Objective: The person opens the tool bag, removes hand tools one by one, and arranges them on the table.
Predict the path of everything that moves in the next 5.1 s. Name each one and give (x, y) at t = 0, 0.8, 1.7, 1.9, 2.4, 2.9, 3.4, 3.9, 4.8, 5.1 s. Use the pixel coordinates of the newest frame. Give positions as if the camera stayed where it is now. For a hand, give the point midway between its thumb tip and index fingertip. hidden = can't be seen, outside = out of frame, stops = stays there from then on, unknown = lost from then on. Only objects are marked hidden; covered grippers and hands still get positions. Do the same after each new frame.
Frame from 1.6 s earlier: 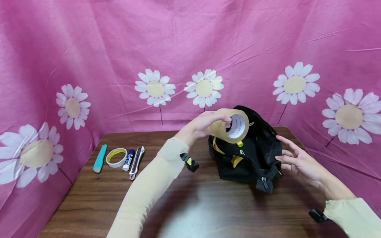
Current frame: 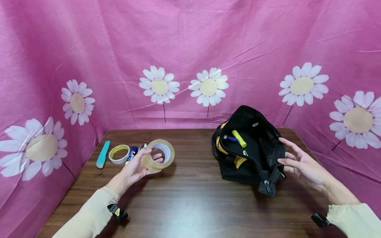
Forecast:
left hand: (156, 151) (148, 160) (153, 173) (153, 175) (152, 176) (152, 175) (160, 166) (178, 146) (236, 122) (262, 113)

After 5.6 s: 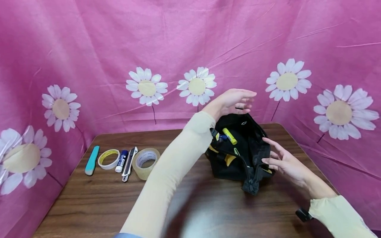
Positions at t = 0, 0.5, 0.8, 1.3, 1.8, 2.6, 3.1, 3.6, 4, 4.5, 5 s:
blue and white glue stick: (222, 137) (222, 137) (222, 137) hidden hidden (226, 139) (228, 140) (228, 137) (230, 137) (229, 141) (240, 131)
left hand: (262, 95) (262, 112) (255, 118) (239, 124) (235, 128) (236, 137) (239, 140) (237, 135) (241, 133) (248, 131) (248, 118)

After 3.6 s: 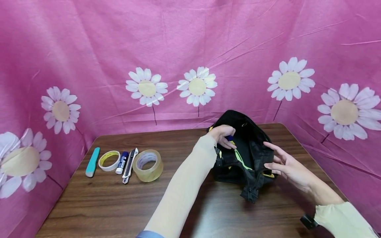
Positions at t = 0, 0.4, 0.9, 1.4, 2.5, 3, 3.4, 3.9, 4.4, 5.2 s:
blue and white glue stick: (229, 138) (232, 138) (230, 141) (242, 132) (176, 139) (164, 149) (168, 156) (172, 157) (174, 158) (166, 161)
left hand: (238, 136) (242, 134) (250, 131) (249, 118) (186, 126) (173, 139) (179, 148) (182, 150) (183, 152) (175, 155)

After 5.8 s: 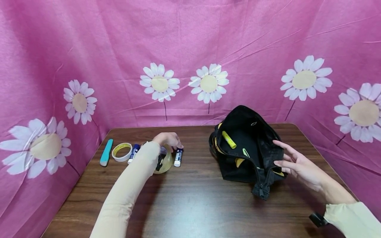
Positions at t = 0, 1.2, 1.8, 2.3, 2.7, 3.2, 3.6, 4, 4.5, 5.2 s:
yellow glue stick: (229, 139) (229, 139) (229, 139) (231, 140) (233, 141) (232, 138) (240, 139) (246, 138) (253, 134) (224, 139)
left hand: (185, 149) (253, 116) (246, 125) (238, 135) (239, 140) (240, 140) (248, 136) (253, 133) (262, 128) (231, 136)
right hand: (283, 152) (282, 154) (282, 155) (281, 157) (280, 157) (277, 158) (277, 158) (275, 157) stops

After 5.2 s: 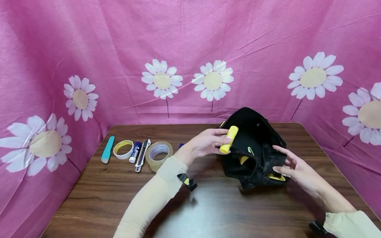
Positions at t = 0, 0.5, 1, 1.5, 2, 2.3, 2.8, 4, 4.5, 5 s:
yellow glue stick: (229, 139) (195, 154) (189, 157) stops
left hand: (235, 136) (204, 152) (197, 167) (197, 168) (198, 168) (198, 169) (195, 170) (226, 136) (275, 116) (276, 135)

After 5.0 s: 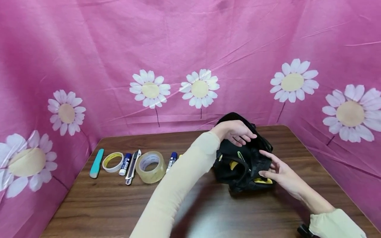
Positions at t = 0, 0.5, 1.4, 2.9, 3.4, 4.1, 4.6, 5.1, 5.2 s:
light green scissors: (240, 156) (240, 156) (241, 156) (245, 152) (238, 141) (200, 150) (191, 160) (192, 166) (192, 166)
left hand: (262, 138) (254, 146) (245, 155) (255, 135) (245, 118) (202, 127) (194, 140) (195, 145) (194, 146)

